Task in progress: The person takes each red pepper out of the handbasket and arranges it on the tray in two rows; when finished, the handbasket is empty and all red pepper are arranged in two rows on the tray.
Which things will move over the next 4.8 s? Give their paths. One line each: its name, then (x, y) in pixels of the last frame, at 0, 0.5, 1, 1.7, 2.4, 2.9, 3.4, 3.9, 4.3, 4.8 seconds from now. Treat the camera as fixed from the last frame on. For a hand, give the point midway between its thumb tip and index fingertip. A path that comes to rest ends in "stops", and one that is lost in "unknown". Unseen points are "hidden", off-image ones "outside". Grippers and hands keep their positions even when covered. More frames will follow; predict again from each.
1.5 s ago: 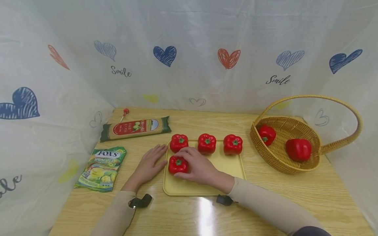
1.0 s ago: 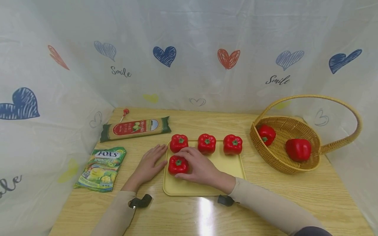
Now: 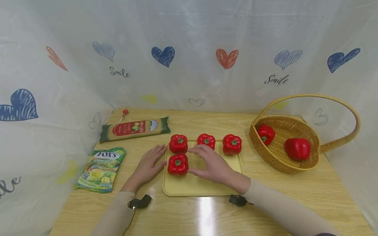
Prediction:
right hand: (186, 163) (196, 159) (204, 157) (222, 150) (244, 143) (255, 142) (268, 141) (279, 139) (288, 139) (291, 141)

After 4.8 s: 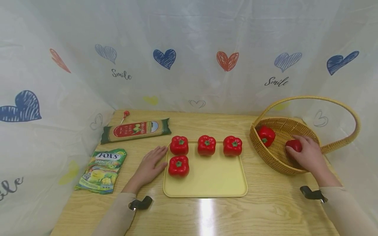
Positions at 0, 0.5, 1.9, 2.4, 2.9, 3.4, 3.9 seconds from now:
red bell pepper: (297, 150) (293, 152) (288, 150) stops
right hand: (291, 143) (289, 146) (287, 145) (289, 148) (286, 149) stops

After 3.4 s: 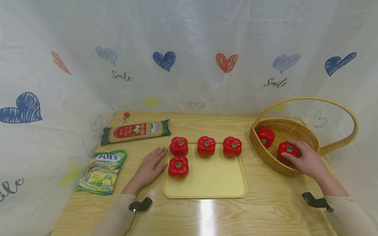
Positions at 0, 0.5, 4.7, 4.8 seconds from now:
red bell pepper: (289, 152) (288, 152) (253, 156) (252, 157)
right hand: (285, 149) (285, 148) (250, 156) (248, 157)

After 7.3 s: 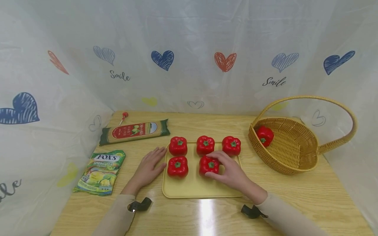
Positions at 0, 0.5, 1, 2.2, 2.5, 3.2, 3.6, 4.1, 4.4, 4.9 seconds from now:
right hand: (204, 167) (202, 167) (202, 167) (216, 163) (222, 161) (245, 152) (255, 147) (262, 141) (262, 139) (262, 136)

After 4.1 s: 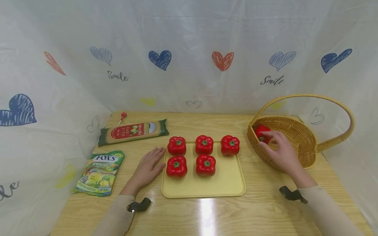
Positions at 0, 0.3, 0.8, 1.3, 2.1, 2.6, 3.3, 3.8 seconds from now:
right hand: (260, 140) (261, 138) (261, 135) (261, 135) (267, 132) stops

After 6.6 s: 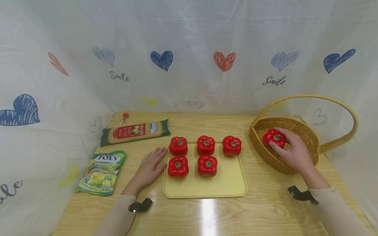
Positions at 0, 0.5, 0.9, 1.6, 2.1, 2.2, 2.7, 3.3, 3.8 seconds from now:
red bell pepper: (274, 139) (275, 139) (274, 140) (265, 146) (259, 151) (257, 152) (247, 158) (239, 163) (235, 165)
right hand: (273, 137) (273, 137) (272, 138) (263, 146) (256, 151) (254, 152) (245, 158) (236, 164) (231, 165)

